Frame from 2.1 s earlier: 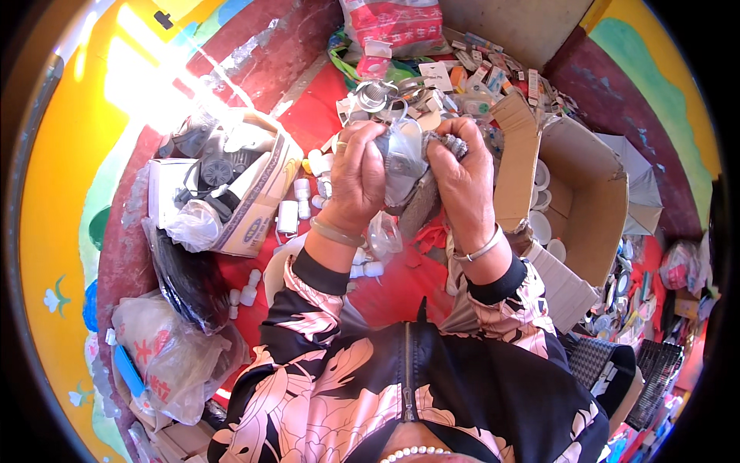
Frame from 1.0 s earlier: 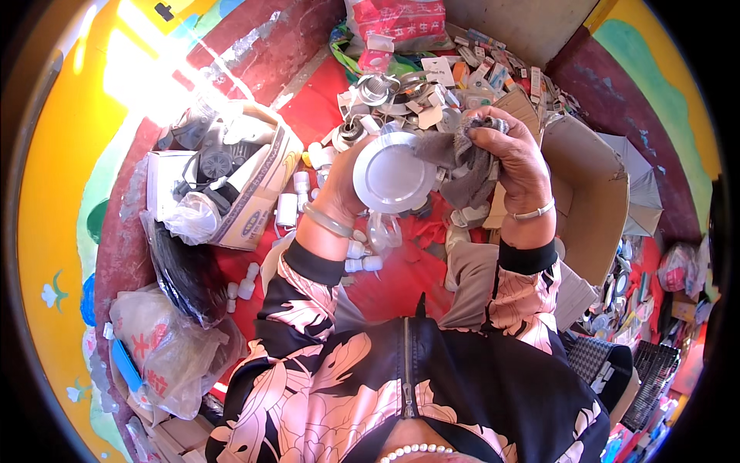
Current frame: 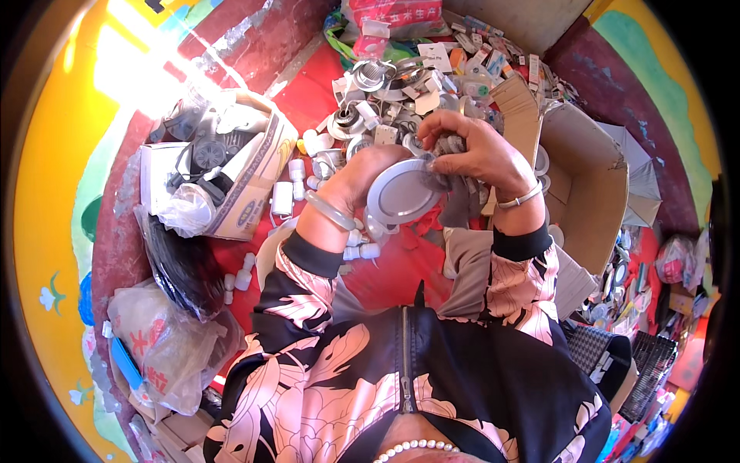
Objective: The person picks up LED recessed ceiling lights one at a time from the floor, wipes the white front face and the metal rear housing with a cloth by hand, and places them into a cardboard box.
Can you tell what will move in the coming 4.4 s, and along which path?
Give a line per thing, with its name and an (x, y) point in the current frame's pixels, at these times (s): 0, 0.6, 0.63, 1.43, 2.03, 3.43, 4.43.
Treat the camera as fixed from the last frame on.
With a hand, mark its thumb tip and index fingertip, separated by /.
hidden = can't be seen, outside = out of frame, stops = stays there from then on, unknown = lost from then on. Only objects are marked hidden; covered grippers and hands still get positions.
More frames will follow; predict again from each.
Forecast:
small white LED recessed light: (406, 191) (400, 181) (400, 180) (391, 155) (392, 156) (393, 140) (395, 148)
gray wiping cloth: (453, 179) (448, 184) (446, 184) (442, 153) (429, 155) (430, 167) (422, 161)
left hand: (409, 172)/(416, 165) (401, 156)/(412, 155) (399, 150)/(412, 150) (370, 118)/(389, 123) (372, 119)/(393, 130) (367, 114)/(382, 114) (369, 116)/(387, 120)
right hand: (436, 162)/(425, 143) (425, 149)/(414, 138) (424, 145)/(414, 134) (450, 113)/(462, 104) (417, 129)/(427, 116) (417, 141)/(418, 125) (415, 132)/(414, 116)

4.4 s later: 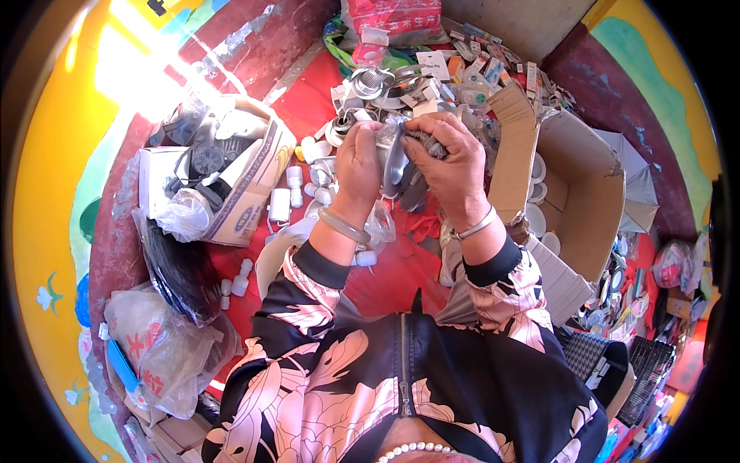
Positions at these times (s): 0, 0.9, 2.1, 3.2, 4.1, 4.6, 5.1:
small white LED recessed light: (392, 157) (393, 161) (390, 157) (396, 153) (401, 169) (394, 156) (398, 171)
gray wiping cloth: (419, 171) (425, 183) (415, 174) (434, 184) (434, 176) (423, 185) (447, 191)
left hand: (366, 125)/(384, 130) (366, 131)/(381, 136) (364, 128)/(379, 132) (367, 126)/(381, 130) (380, 134)/(398, 144) (366, 125)/(380, 130) (377, 135)/(390, 145)
right hand: (412, 143)/(411, 126) (419, 147)/(412, 139) (408, 141)/(414, 123) (419, 154)/(416, 145) (428, 147)/(425, 131) (417, 148)/(415, 135) (425, 156)/(419, 149)

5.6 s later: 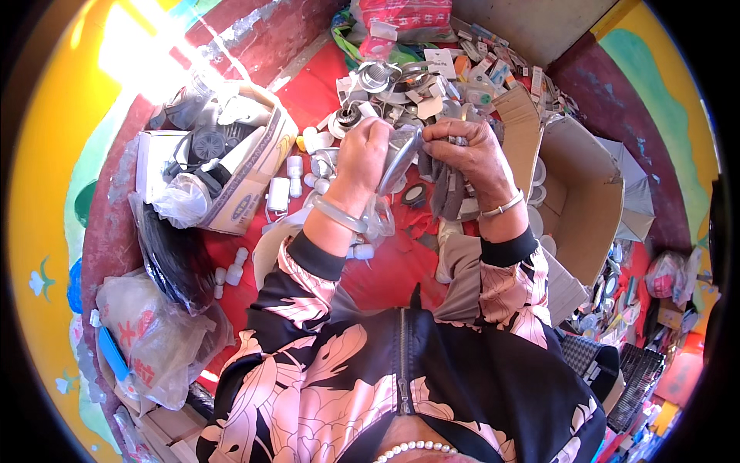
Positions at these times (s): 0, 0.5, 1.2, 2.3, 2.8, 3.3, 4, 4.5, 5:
small white LED recessed light: (399, 160) (403, 166) (404, 167) (404, 180) (401, 160) (413, 175) (410, 144) (358, 114) (381, 128)
gray wiping cloth: (445, 182) (446, 184) (432, 173) (427, 154) (451, 165) (450, 160) (437, 125) (433, 180) (416, 135)
left hand: (379, 122)/(388, 131) (394, 138)/(401, 140) (396, 130)/(404, 140) (409, 156)/(416, 149) (401, 142)/(406, 134) (410, 144)/(419, 144) (394, 121)/(413, 116) (329, 93)/(361, 82) (356, 104)/(382, 95)
right hand: (428, 146)/(422, 137) (432, 141)/(431, 136) (435, 126)/(435, 124) (421, 131)/(426, 126) (442, 122)/(445, 116) (454, 109)/(453, 108) (458, 100)/(457, 92) (448, 161)/(435, 152) (410, 141)/(408, 121)

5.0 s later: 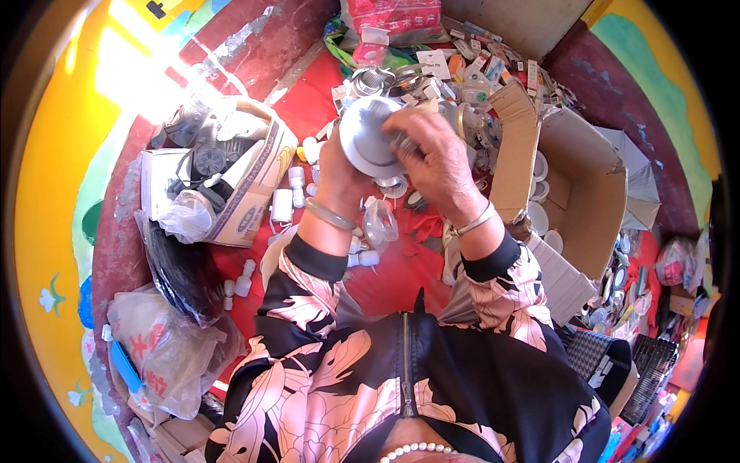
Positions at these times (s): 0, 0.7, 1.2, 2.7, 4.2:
small white LED recessed light: (372, 137) (376, 143) (390, 121) (541, 210) hidden
gray wiping cloth: (404, 141) hidden hidden (401, 144) (299, 137)
white LED recessed light with finned metal housing: hidden hidden hidden (445, 149) (420, 153)
left hand: (346, 115)/(370, 103) (342, 120)/(371, 110) (364, 103)/(377, 92) (374, 126)/(389, 137) (253, 139)/(276, 131)
right hand: (399, 148)/(395, 128) (415, 119)/(394, 112) (428, 123)/(428, 116) (539, 223)/(539, 222) (426, 163)/(421, 162)

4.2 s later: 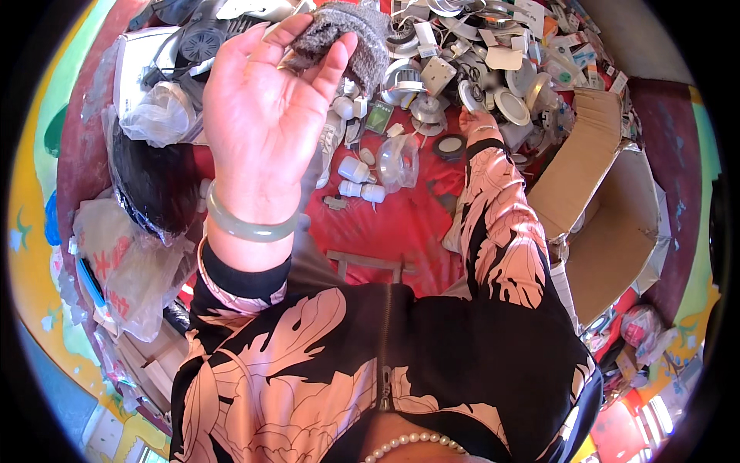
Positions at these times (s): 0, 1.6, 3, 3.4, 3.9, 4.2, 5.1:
gray wiping cloth: (345, 42) hidden (561, 91) (594, 127) (581, 135) (559, 129) (589, 152)
white LED recessed light with finned metal housing: (472, 96) (572, 117) (508, 19) (506, 25) (592, 60) (564, 103) (577, 205)
left hand: (253, 30)/(302, 21) (529, 14)/(553, 43) outside outside outside/(535, 19) (507, 37)/(551, 55) (561, 110)/(576, 83)
right hand: (472, 109)/(467, 105) (597, 107)/(584, 90) (598, 89)/(587, 75) (631, 122)/(629, 106) (544, 205)/(589, 112) (550, 143)/(585, 80) (599, 128)/(630, 109)

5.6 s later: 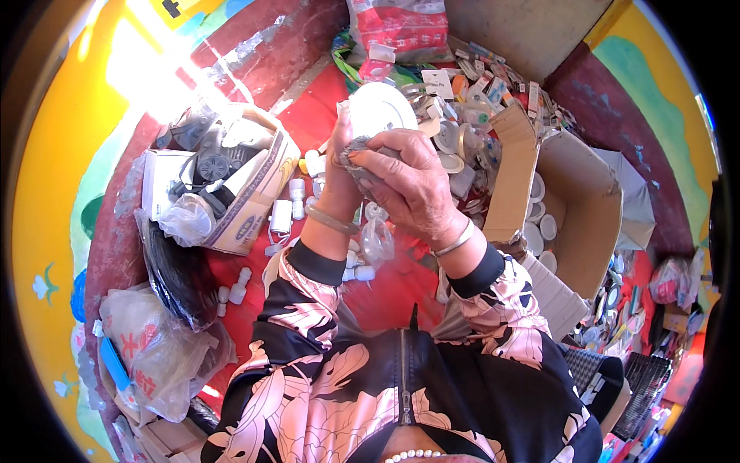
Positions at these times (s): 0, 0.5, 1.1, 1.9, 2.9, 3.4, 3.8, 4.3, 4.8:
gray wiping cloth: (363, 166) (393, 141) (444, 148) (426, 138) (447, 205) (444, 238) (442, 237) (446, 162) (468, 164)
white LED recessed light with finned metal housing: (380, 118) (385, 129) (345, 117) (397, 143) (458, 147) (450, 176) (451, 177) (396, 126) (393, 135)
left hand: (336, 114)/(382, 109) (341, 118)/(383, 107) (285, 111)/(329, 86) (353, 127)/(387, 107) (400, 151)/(400, 107) (419, 224)/(433, 134) (426, 221)/(432, 126) (388, 155)/(377, 103) (397, 151)/(387, 115)
right hand: (372, 180)/(361, 157) (403, 147)/(398, 124) (449, 143)/(441, 129) (430, 121)/(423, 100) (471, 122)/(449, 111) (435, 213)/(433, 168) (428, 219)/(421, 183) (455, 123)/(452, 116) (508, 114)/(501, 108)

